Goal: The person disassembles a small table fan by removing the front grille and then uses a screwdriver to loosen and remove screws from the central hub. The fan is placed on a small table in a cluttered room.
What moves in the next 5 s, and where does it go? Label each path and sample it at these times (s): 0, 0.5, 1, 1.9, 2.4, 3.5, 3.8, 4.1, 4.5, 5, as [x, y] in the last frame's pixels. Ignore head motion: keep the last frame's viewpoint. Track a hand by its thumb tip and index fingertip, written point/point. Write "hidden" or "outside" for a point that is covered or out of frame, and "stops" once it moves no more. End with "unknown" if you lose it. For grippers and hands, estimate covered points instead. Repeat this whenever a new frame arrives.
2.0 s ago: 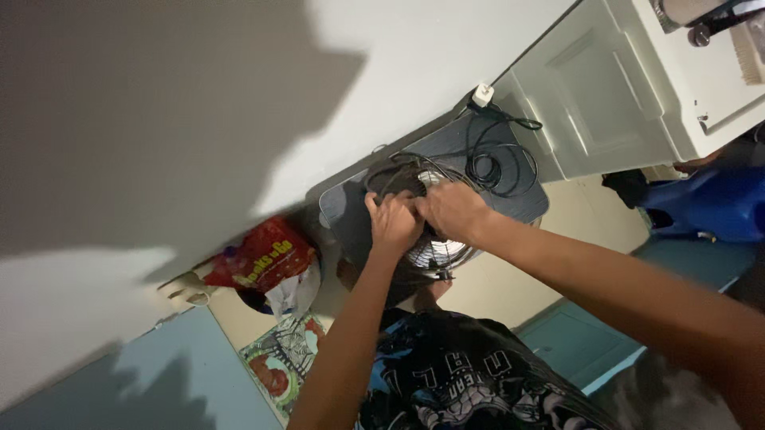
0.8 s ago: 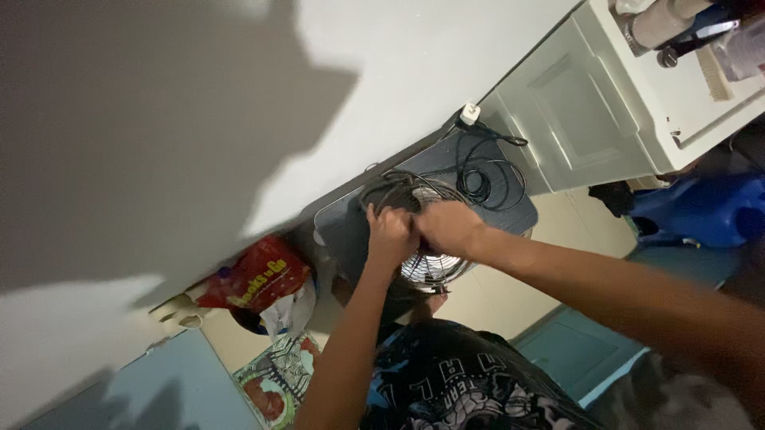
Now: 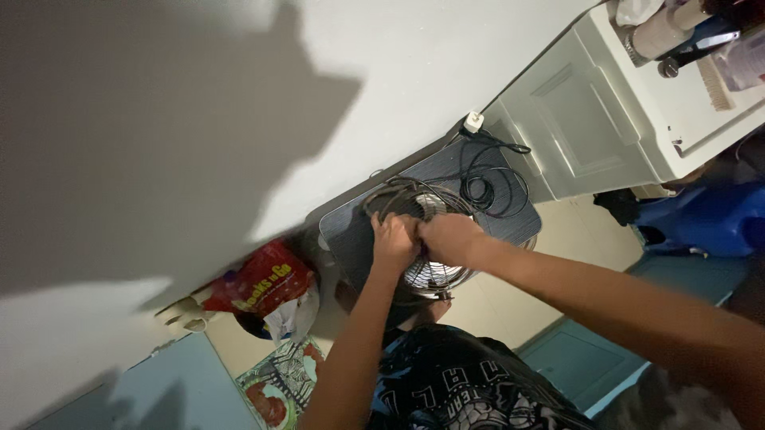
small metal table fan: [429, 239] [428, 237] [429, 236] [428, 239] [427, 240] [429, 241] [423, 242] [422, 243] [417, 221] [417, 221]
black-handled screwdriver: hidden [422, 230] [426, 225] [428, 227] [430, 227] [422, 231] [419, 232] [424, 229] [446, 223] [453, 232]
right hand: [423, 242]/[434, 237] [437, 243]/[442, 241] [431, 225]/[442, 234] [440, 240]/[443, 234] [435, 232]/[439, 238] [438, 236]/[440, 227] [438, 245]/[436, 236] [442, 241]/[435, 224] [452, 221]/[450, 227] [458, 232]/[452, 236]

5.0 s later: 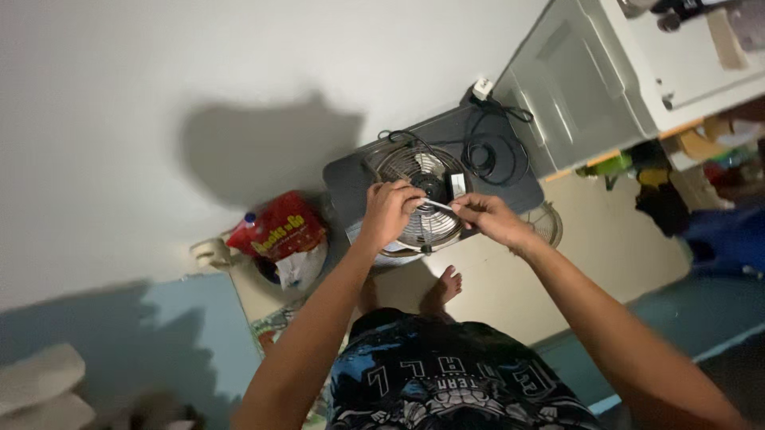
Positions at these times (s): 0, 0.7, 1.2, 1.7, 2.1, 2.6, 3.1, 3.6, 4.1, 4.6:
black-handled screwdriver: [449, 208] [455, 226] [445, 223] [447, 223] [428, 216] [432, 221] [434, 223] [436, 225] [438, 226] hidden
left hand: [421, 199]/[422, 194] [404, 217]/[398, 208] [401, 220]/[405, 200] [404, 222]/[408, 204] [405, 221]/[409, 203] [410, 227]/[422, 202] [426, 219]/[426, 217] [424, 223]/[424, 224] stops
right hand: [453, 208]/[448, 212] [464, 227]/[461, 227] [446, 225]/[452, 223] [445, 227]/[451, 223] [441, 228]/[440, 220] [435, 224]/[449, 218] [432, 230]/[442, 228] [443, 238]/[447, 238] [439, 225]/[445, 240] [446, 238]/[449, 239]

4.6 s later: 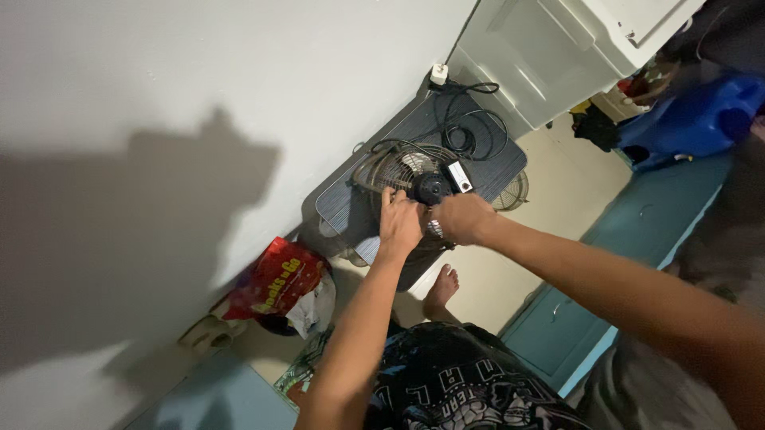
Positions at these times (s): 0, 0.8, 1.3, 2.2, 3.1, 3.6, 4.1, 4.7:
black-handled screwdriver: hidden hidden hidden hidden hidden [435, 211] [454, 205] [465, 205]
left hand: [424, 214]/[419, 216] [420, 220]/[418, 217] [427, 212]/[419, 219] [426, 214]/[419, 218] [422, 218]/[420, 217] [428, 217]/[415, 219] [427, 211]/[424, 204] [433, 196]/[432, 186]
right hand: [450, 221]/[453, 221] [446, 217]/[455, 213] [449, 222]/[454, 218] [451, 228]/[443, 226] [446, 220]/[448, 217] [436, 208]/[450, 215] [459, 213]/[448, 198] [472, 207]/[458, 214]

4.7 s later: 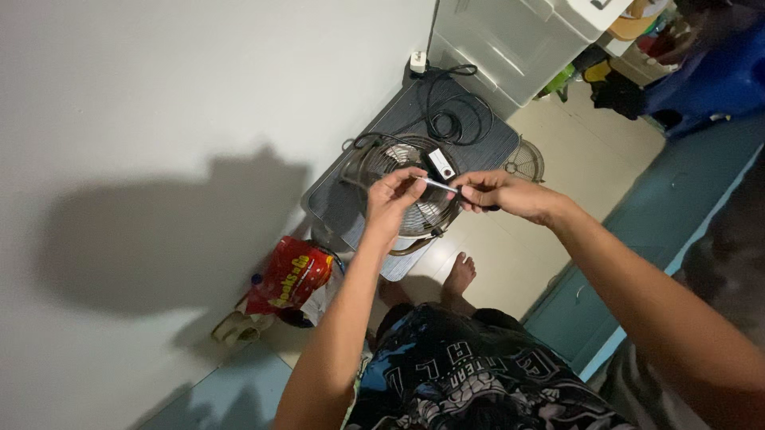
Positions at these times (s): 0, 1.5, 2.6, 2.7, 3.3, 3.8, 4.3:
small metal table fan: [410, 188] [426, 188] [428, 196] [428, 197] [429, 197] [427, 194] [425, 191]
black-handled screwdriver: [455, 191] [482, 211] [475, 213] [476, 214] [464, 208] [455, 203] hidden
left hand: [424, 183]/[424, 174] [426, 221]/[427, 217] [442, 231]/[444, 210] [440, 232]/[444, 211] [447, 221]/[442, 219] [442, 215]/[444, 221] [454, 213]/[446, 221]
right hand: [461, 192]/[450, 200] [490, 218]/[477, 210] [478, 219]/[468, 211] [480, 219]/[470, 211] [460, 219]/[462, 214] [458, 208]/[472, 200] [466, 218]/[465, 216]

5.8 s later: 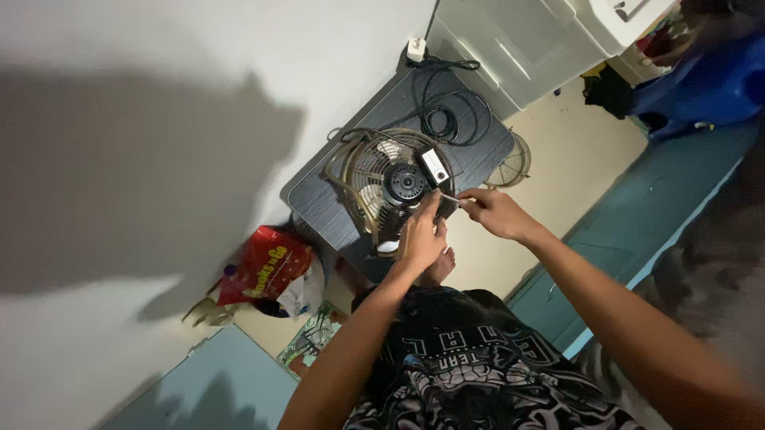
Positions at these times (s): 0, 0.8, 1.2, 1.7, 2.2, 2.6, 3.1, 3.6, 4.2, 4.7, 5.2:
black-handled screwdriver: [460, 201] [456, 197] [448, 192] [447, 192] [437, 185] [429, 179] [435, 180] [449, 187] hidden hidden hidden
left hand: [442, 222]/[435, 189] [442, 225]/[432, 186] [441, 224]/[430, 184] [441, 224]/[431, 185] [429, 213]/[427, 189] [431, 192]/[428, 178] [431, 196]/[437, 184] [431, 195]/[438, 185] [427, 182]/[425, 158] [431, 208]/[430, 166] [431, 207]/[439, 186]
right hand: [463, 204]/[459, 201] [455, 200]/[454, 194] [450, 196]/[449, 191] [451, 196]/[450, 191] [445, 195]/[450, 193] [438, 191]/[433, 180] [451, 187]/[458, 186] [449, 192]/[460, 186] [460, 183]/[463, 181] [451, 195]/[459, 195] [452, 204]/[455, 198]

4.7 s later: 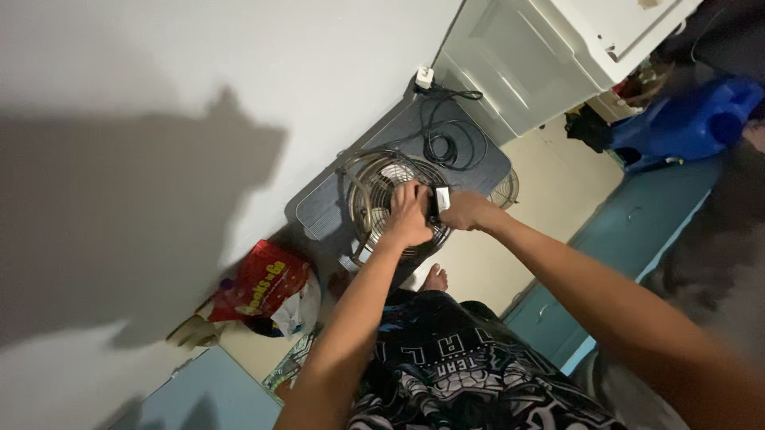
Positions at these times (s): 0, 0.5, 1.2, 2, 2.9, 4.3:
left hand: [425, 228]/[426, 187] [425, 227]/[434, 207] stops
right hand: [445, 215]/[452, 216] [447, 224]/[449, 219] [442, 228]/[451, 222] [449, 230]/[445, 219] [443, 230]/[446, 229] [454, 221]/[453, 214]

